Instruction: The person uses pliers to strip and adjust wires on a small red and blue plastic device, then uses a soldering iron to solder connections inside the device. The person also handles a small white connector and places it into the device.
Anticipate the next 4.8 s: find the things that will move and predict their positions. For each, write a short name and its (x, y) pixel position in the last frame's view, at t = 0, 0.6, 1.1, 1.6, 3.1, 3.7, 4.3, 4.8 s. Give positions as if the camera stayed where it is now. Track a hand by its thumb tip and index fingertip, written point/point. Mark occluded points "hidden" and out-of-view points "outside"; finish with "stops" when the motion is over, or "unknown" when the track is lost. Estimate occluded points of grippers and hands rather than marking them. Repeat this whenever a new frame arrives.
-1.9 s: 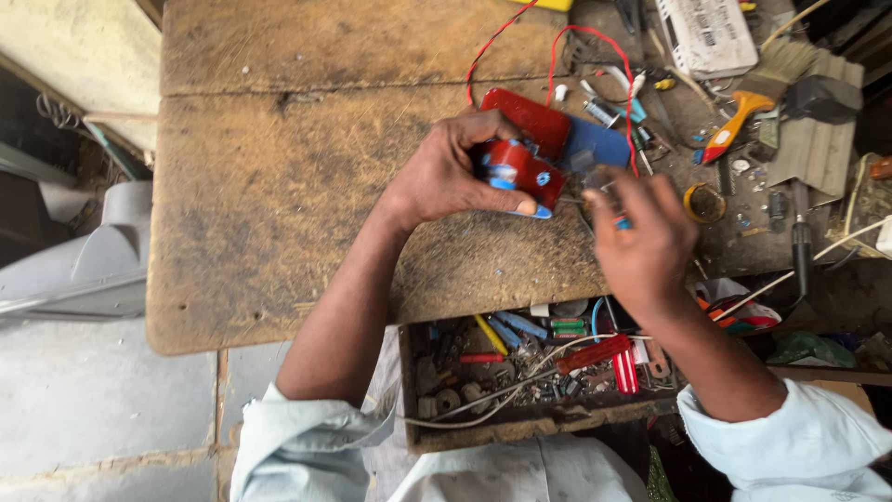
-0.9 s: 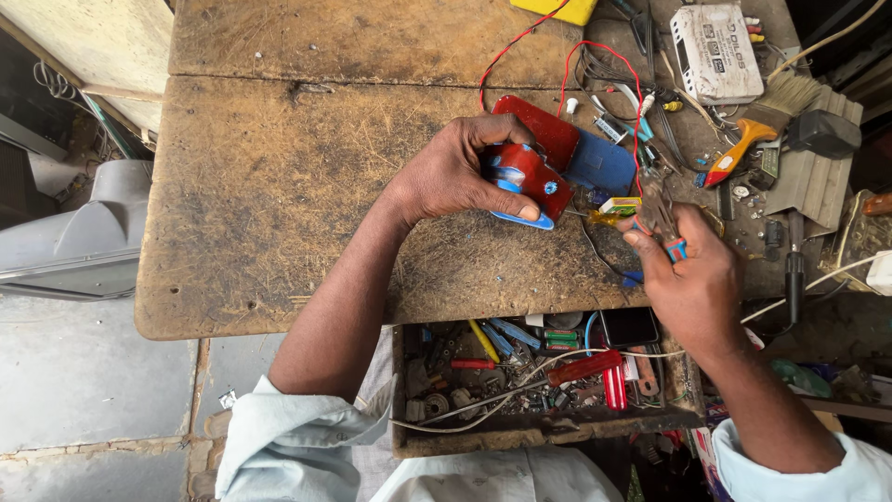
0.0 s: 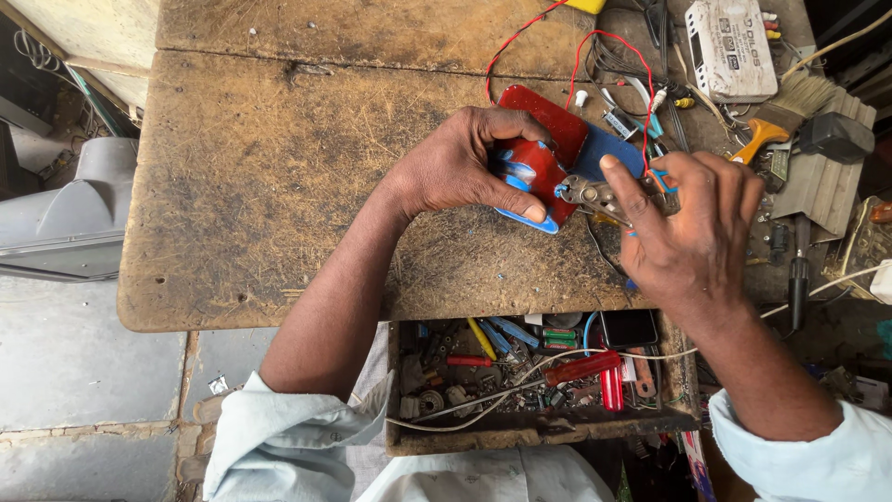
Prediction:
blue-handled wire stripper pliers: (619, 201) (614, 205) (627, 194) (620, 197) (616, 194) (625, 193) (616, 185) (610, 185)
left hand: (542, 223)/(551, 165) (541, 223)/(547, 167) (536, 219)/(553, 161) (538, 221)/(554, 160) (534, 214)/(554, 155) (536, 214)/(559, 154) (535, 210)/(564, 147) (534, 205)/(563, 146)
right hand: (647, 198)/(602, 161) (647, 201)/(608, 166) (611, 204)/(614, 156) (654, 200)/(603, 156) (638, 205)/(603, 161) (643, 204)/(612, 155) (645, 162)/(596, 149) (634, 169)/(601, 149)

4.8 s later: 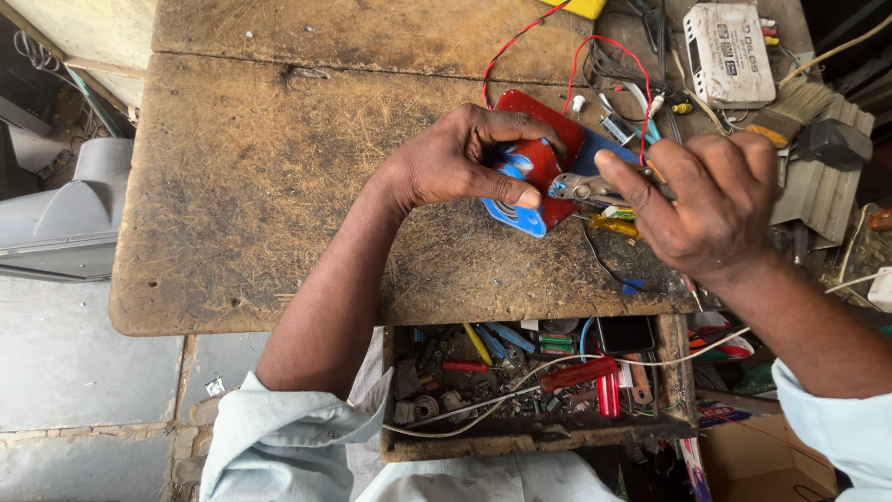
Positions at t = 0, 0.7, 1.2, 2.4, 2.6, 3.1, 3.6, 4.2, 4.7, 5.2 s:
blue-handled wire stripper pliers: (610, 191) (631, 193) (617, 198) (617, 199) (616, 195) (617, 202) (626, 208) (611, 206) (616, 206) (646, 238)
left hand: (535, 210)/(564, 152) (540, 207)/(573, 140) (540, 209)/(575, 131) (546, 200)/(578, 129) (547, 197)/(577, 131) (545, 198)/(580, 127) (546, 199)/(577, 132) (550, 198)/(576, 131) (550, 193)/(582, 123) (561, 185)/(590, 114)
right hand: (635, 176)/(602, 155) (657, 190)/(619, 153) (655, 185)/(603, 158) (650, 200)/(608, 163) (653, 175)/(601, 150) (631, 197)/(604, 166) (635, 209)/(622, 166) (648, 220)/(609, 174) (630, 218)/(615, 172) (631, 237)/(650, 184)

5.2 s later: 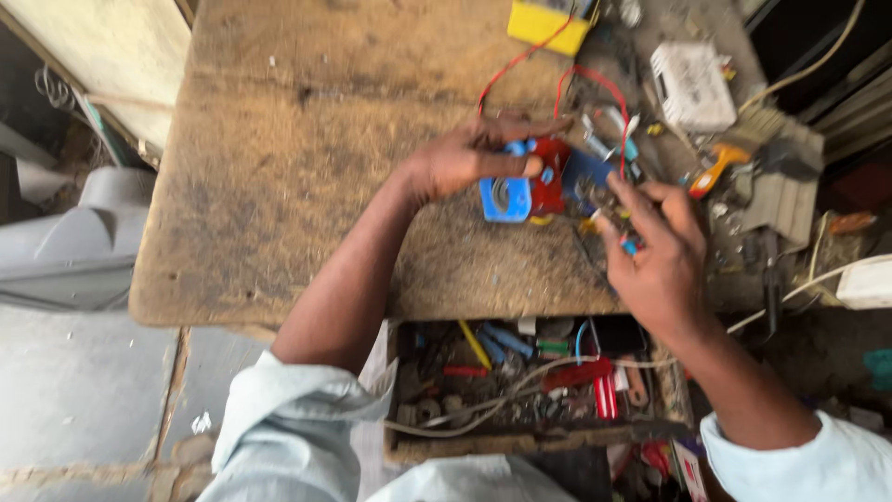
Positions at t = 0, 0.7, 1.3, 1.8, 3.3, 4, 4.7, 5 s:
blue-handled wire stripper pliers: (616, 220) (612, 187) (605, 167) (595, 165) (599, 164) (589, 164) (601, 181) (597, 175)
left hand: (542, 177)/(563, 123) (535, 220)/(561, 135) (527, 213)/(547, 138) (530, 226)/(558, 140) (530, 229)/(559, 138) (534, 227)/(557, 138) (535, 228)/(553, 138) (535, 228)/(548, 138)
right hand: (603, 223)/(614, 173) (634, 198)/(606, 147) (631, 166)/(592, 128) (623, 158)/(577, 135) (623, 158)/(586, 137) (585, 173)/(577, 140) (627, 176)/(588, 145) (627, 171)/(587, 148)

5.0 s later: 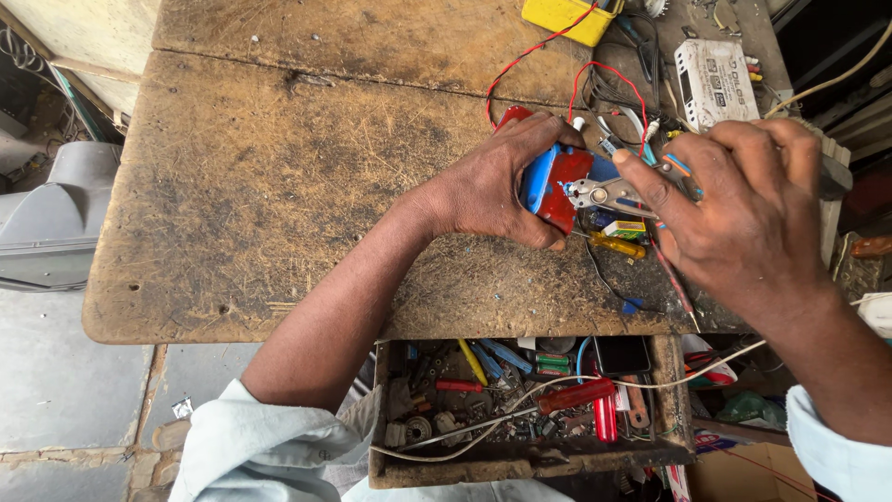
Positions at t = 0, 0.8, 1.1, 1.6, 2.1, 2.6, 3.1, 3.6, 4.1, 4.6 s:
blue-handled wire stripper pliers: (633, 197) (628, 204) (641, 214) (635, 214) (628, 214) (636, 219) (632, 220) (626, 214) (651, 216) (631, 220)
left hand: (554, 250)/(576, 146) (560, 241)/(578, 146) (568, 244)/(572, 127) (576, 266)/(563, 121) (578, 266)/(560, 124) (586, 263)/(559, 128) (592, 265)/(558, 128) (597, 263)/(554, 137) stops
right hand: (667, 193)/(625, 165) (667, 211)/(627, 175) (654, 232)/(642, 170) (675, 233)/(639, 175) (661, 238)/(635, 186) (631, 240)/(643, 182) (636, 238)/(635, 176) (638, 247)/(634, 187) (628, 226)/(629, 191) (632, 244)/(636, 182)

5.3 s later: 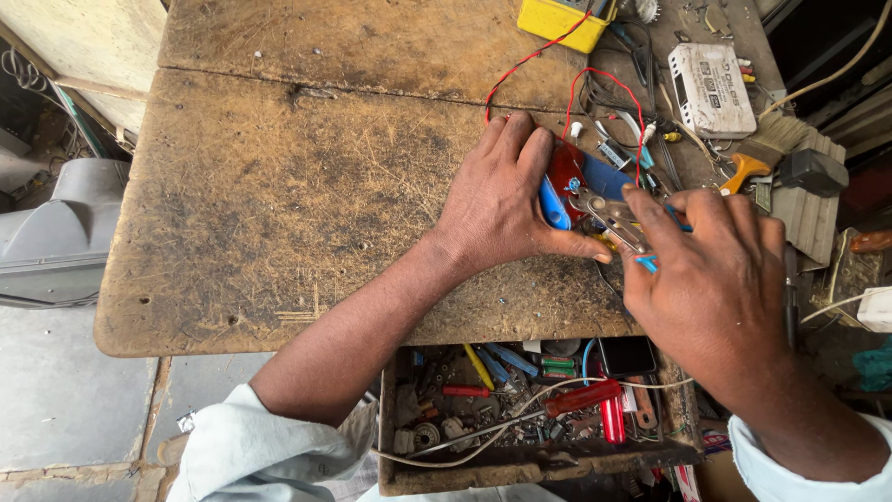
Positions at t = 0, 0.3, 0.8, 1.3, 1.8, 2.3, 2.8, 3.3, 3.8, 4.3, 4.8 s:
red and blue plastic speaker device: (563, 187) (565, 187) (565, 186) (562, 186) (564, 189) (571, 193) (569, 196) (566, 198) (561, 201) stops
blue-handled wire stripper pliers: (624, 226) (626, 220) (626, 219) (617, 220) (610, 225) (638, 221) (642, 200) (643, 193) (635, 190) (625, 203) (646, 188)
left hand: (599, 267)/(543, 141) (600, 266)/(541, 147) (600, 266)/(542, 146) (599, 260)/(532, 135) (601, 245)/(539, 148) (601, 251)/(545, 139) (588, 245)/(552, 135) (576, 241)/(557, 134) (560, 246)/(567, 139) (557, 243)/(565, 144) (555, 246)/(576, 158)
right hand: (633, 263)/(635, 198) (632, 254)/(634, 188) (636, 258)/(643, 189) (637, 252)/(634, 191) (621, 252)/(628, 209) (638, 242)/(643, 184) (684, 202)/(648, 158) (671, 181)/(638, 155) (648, 175)/(628, 151) (645, 186)/(628, 163) (685, 180)/(652, 154)

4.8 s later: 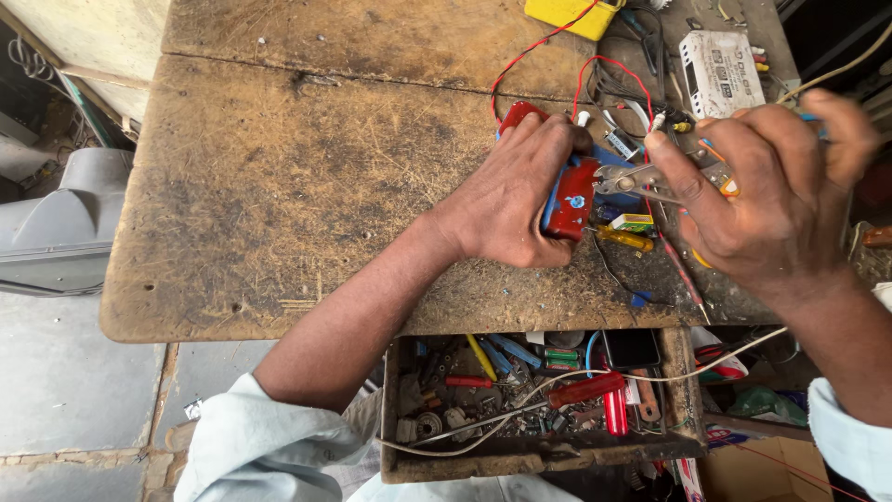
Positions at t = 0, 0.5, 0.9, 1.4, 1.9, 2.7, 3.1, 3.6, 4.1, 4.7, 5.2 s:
red and blue plastic speaker device: (569, 198) (570, 197) (572, 198) (571, 199) (571, 203) (574, 196) (574, 178) (571, 197) (575, 197) stops
blue-handled wire stripper pliers: (655, 179) (659, 180) (651, 188) (637, 198) (638, 201) (625, 218) (579, 227) (603, 172) (679, 188) (651, 191) (645, 192)
left hand: (561, 238)/(584, 148) (559, 242)/(574, 149) (558, 240)/(575, 154) (558, 243)/(575, 151) (559, 245)/(576, 157) (573, 238)/(566, 143) (574, 232)/(558, 144) (570, 233)/(571, 136) (573, 235)/(572, 146) (568, 238)/(576, 148) (566, 243)/(581, 148)
right hand: (695, 171)/(662, 144) (669, 179)/(645, 146) (649, 191)/(630, 152) (657, 195)/(631, 162) (671, 199)/(640, 174) (595, 207)/(621, 183) (607, 222)/(597, 200) (604, 189)/(615, 162) (668, 190)/(679, 148) (680, 169)/(656, 157) (664, 165)/(647, 159)

